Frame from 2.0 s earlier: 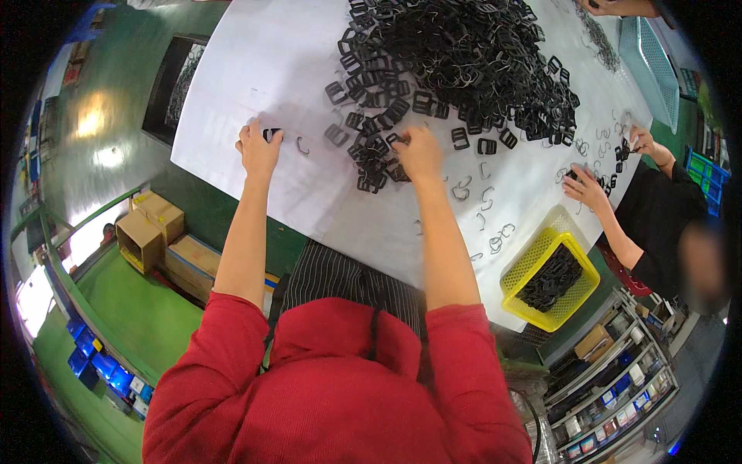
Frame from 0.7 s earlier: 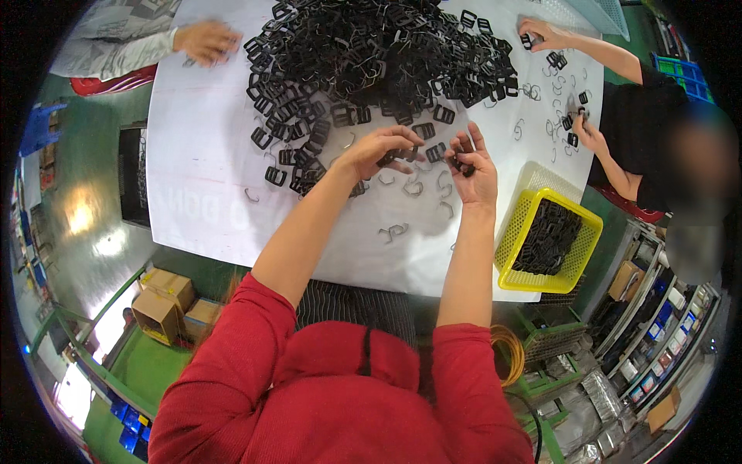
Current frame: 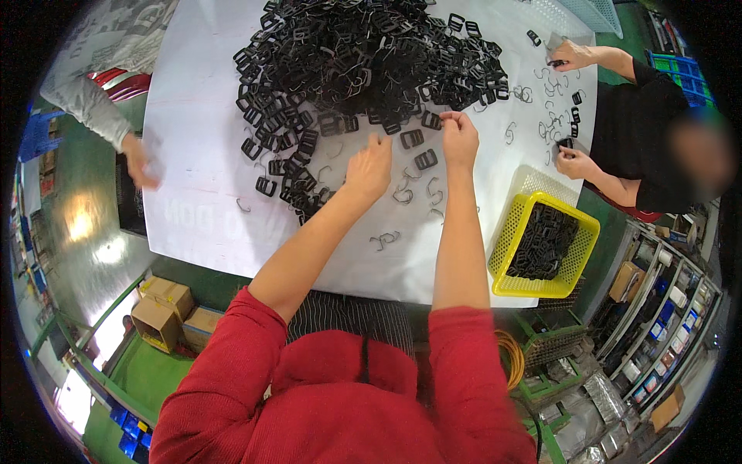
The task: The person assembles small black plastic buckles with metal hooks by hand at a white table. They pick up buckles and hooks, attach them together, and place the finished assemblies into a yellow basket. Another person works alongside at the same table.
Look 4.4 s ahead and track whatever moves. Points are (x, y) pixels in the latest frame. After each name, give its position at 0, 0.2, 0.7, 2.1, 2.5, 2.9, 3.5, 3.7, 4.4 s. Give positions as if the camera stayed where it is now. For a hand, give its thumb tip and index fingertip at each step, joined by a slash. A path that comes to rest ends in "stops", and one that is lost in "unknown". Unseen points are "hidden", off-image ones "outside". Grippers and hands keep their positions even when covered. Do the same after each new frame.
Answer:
handful of black buckles: (436, 135) (432, 128) (433, 143) (357, 173) (510, 239) hidden hidden hidden hidden
handful of black buckles: hidden hidden hidden (284, 166) (483, 208) hidden hidden hidden hidden
handful of black buckles: hidden hidden hidden hidden hidden hidden (330, 152) (331, 108) (346, 118)
left hand: (388, 162)/(384, 149) (415, 146)/(411, 128) (403, 167)/(394, 152) (297, 170)/(294, 165) (492, 222)/(483, 209) (408, 173)/(395, 154) (262, 144)/(261, 137) (277, 133)/(268, 131) (237, 143)/(242, 139)
right hand: (442, 124)/(443, 115) (431, 129)/(442, 125) (424, 145)/(441, 132) (354, 184)/(367, 168) (501, 241)/(515, 234) (479, 201)/(497, 183) (329, 146)/(334, 147) (313, 115)/(330, 114) (344, 123)/(348, 102)

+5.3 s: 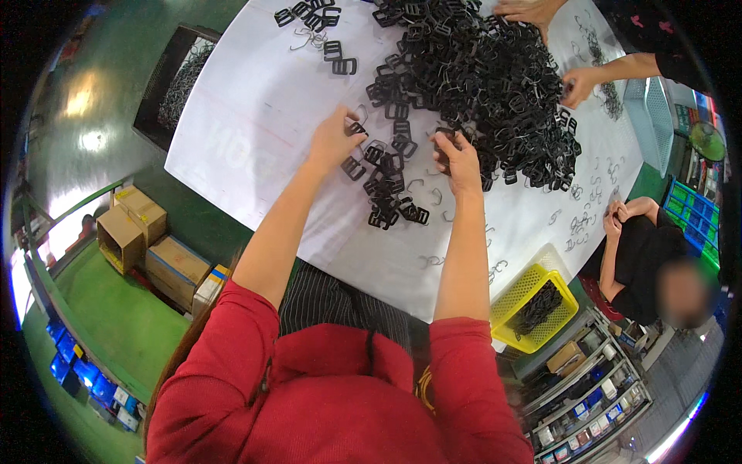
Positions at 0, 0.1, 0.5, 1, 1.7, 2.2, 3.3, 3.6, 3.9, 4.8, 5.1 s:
handful of black buckles: (445, 148) (448, 154) (427, 158) (404, 163) (494, 257) hidden hidden hidden hidden hidden hidden
handful of black buckles: (355, 129) (357, 132) (347, 136) (335, 140) (390, 185) hidden hidden hidden hidden hidden hidden
black plastic buckle: hidden hidden hidden hidden hidden hidden (440, 204) (444, 207) (450, 209) (407, 177) (434, 199)
black plastic buckle: hidden hidden hidden hidden hidden hidden (403, 141) (387, 136) (372, 135) (357, 132) (363, 132)
left hand: (368, 138)/(356, 125) (362, 131)/(362, 126) (391, 111)/(377, 100) (348, 125)/(354, 130) (401, 199)/(398, 185) (509, 270)/(519, 245) (402, 141)/(399, 126) (380, 132)/(375, 123) (369, 129)/(370, 130) (340, 114)/(337, 117) (370, 135)/(351, 118)
right hand: (441, 133)/(435, 135) (451, 131)/(439, 130) (401, 130)/(416, 125) (396, 168)/(408, 159) (485, 258)/(490, 257) (542, 305)/(559, 304) (452, 210)/(456, 202) (454, 210)/(460, 201) (458, 216)/(462, 209) (409, 175)/(413, 175) (424, 200)/(435, 181)

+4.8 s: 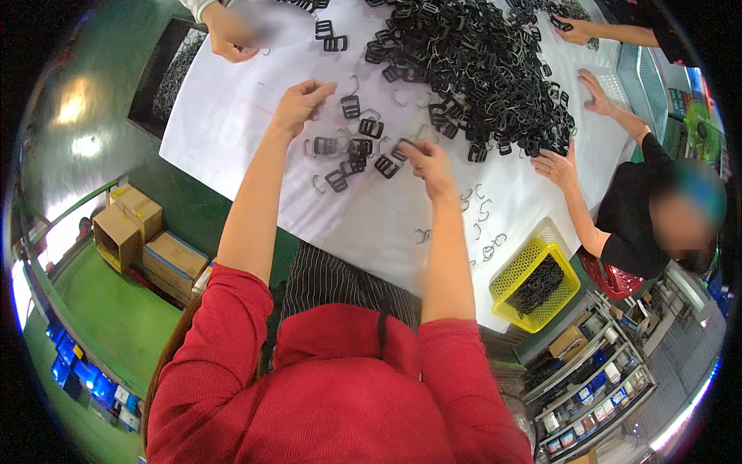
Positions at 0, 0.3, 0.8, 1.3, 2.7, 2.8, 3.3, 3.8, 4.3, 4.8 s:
black plastic buckle: (401, 151) (429, 171) hidden hidden hidden hidden hidden hidden hidden hidden
black plastic buckle: (350, 107) (356, 107) (337, 142) (317, 145) (379, 195) (422, 207) hidden hidden hidden hidden
black plastic buckle: hidden hidden hidden (363, 148) (471, 241) (492, 255) hidden hidden hidden hidden
black plastic buckle: hidden hidden hidden hidden (356, 146) (356, 146) (356, 146) (356, 146) (353, 142) (397, 164)
black plastic buckle: (336, 181) (336, 181) (336, 181) (336, 181) (336, 181) (336, 181) (336, 181) (339, 181) (311, 172) (344, 179)
left hand: (333, 90)/(330, 94) (363, 111)/(344, 96) (353, 107)/(356, 113) (322, 127)/(329, 122) (385, 191)/(378, 192) (420, 205)/(410, 204) (549, 295)/(553, 261) (341, 179)/(332, 162) (316, 171)/(314, 164) (335, 173)/(337, 168)
right hand: (403, 148)/(407, 149) (419, 172)/(430, 154) (382, 166)/(395, 156) (366, 164)/(377, 154) (478, 241)/(481, 233) (498, 257)/(500, 250) (553, 304)/(556, 303) (434, 188)/(449, 173) (360, 148)/(373, 139) (409, 162)/(407, 161)

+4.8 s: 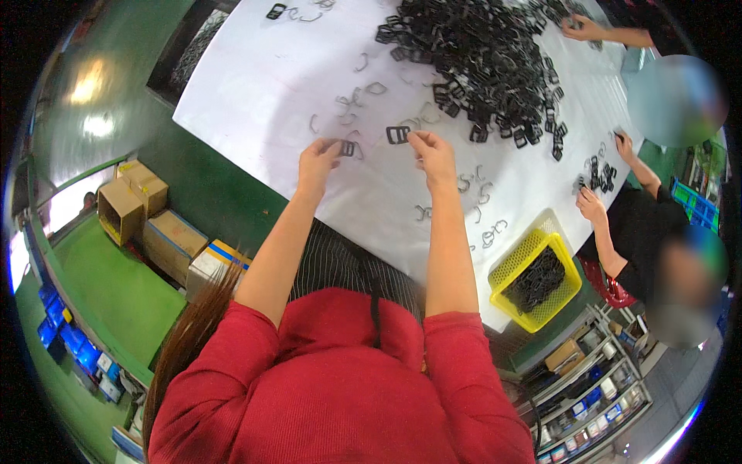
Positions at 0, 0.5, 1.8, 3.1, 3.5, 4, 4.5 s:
black plastic buckle: (398, 135) (529, 274) hidden hidden hidden hidden hidden
bunch of metal hooks: (350, 110) (350, 110) (350, 110) (350, 110) (350, 110) (350, 110) (312, 41)
black plastic buckle: (276, 12) (276, 12) (276, 12) (282, 25) (286, 29) (292, 33) (330, 58)
left hand: (338, 146)/(340, 142) (455, 262)/(475, 254) (437, 198)/(454, 183) (290, 23)/(285, 21) (280, 45)/(280, 44) (305, 48)/(301, 40) (316, 35)/(320, 28)
right hand: (410, 136)/(408, 136) (528, 279)/(525, 276) (542, 262)/(550, 258) (448, 166)/(453, 157) (411, 144)/(414, 134) (329, 93)/(334, 74) (334, 63)/(338, 64)

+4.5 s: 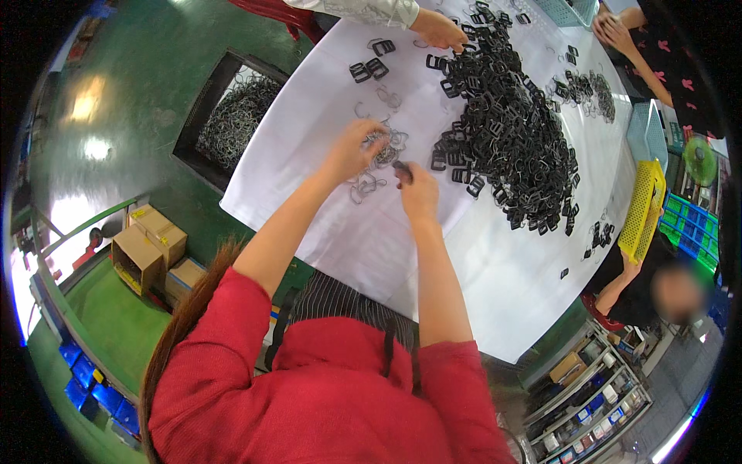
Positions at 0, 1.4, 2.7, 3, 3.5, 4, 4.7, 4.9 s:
bunch of metal hooks: (380, 148) (218, 131) hidden hidden hidden hidden hidden hidden
black plastic buckle: (402, 173) (427, 254) hidden hidden hidden hidden hidden hidden
handful of black buckles: hidden hidden (528, 238) (509, 274) (497, 268) stops
black plastic buckle: hidden hidden hidden hidden hidden (478, 222) (452, 222) (452, 216)
left hand: (383, 141)/(386, 131) (258, 112)/(259, 91) (509, 234)/(518, 221) (487, 233)/(495, 227) (501, 243)/(514, 234) (481, 200)/(484, 195) (456, 219)/(451, 216) (460, 201)/(462, 201)
right hand: (399, 170)/(400, 168) (425, 254)/(426, 248) (517, 231)/(516, 223) (516, 270)/(514, 262) (522, 252)/(519, 246) (516, 255)/(512, 254) (490, 226)/(497, 227) (477, 228)/(485, 218)

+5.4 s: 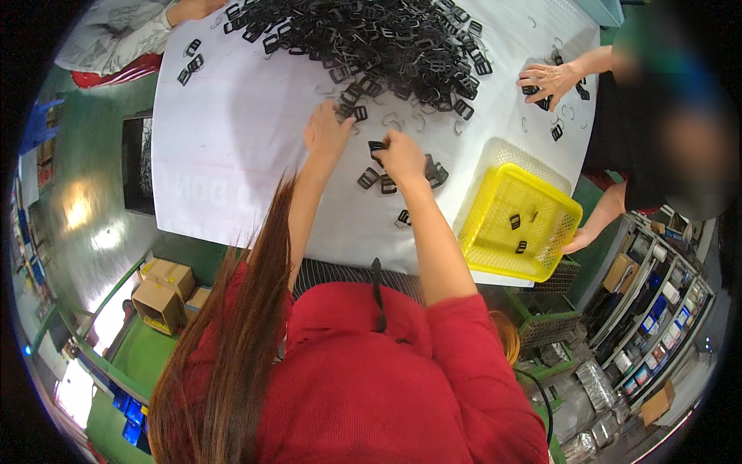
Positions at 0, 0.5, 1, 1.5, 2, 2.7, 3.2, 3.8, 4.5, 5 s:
handful of black buckles: (407, 173) (407, 173) (413, 171) (398, 175) (397, 174) (402, 181) (404, 188) (388, 185) hidden hidden
black plastic buckle: (327, 125) (343, 114) hidden hidden hidden hidden hidden hidden hidden hidden
left hand: (351, 118)/(335, 107) (347, 121)/(336, 111) (406, 161)/(401, 151) (397, 164)/(387, 155) (378, 159)/(369, 154) (480, 206)/(472, 192) (394, 167)/(397, 152) (379, 180)/(361, 171) (429, 199)/(434, 177) (372, 175)/(370, 166)
right hand: (376, 152)/(388, 144) (493, 198)/(507, 193) (420, 174)/(433, 169) (500, 212)/(508, 206) (412, 186)/(419, 179) (509, 227)/(515, 221) (414, 188)/(427, 179) (398, 187)/(412, 184) (489, 224)/(497, 221) (434, 211)/(447, 200)

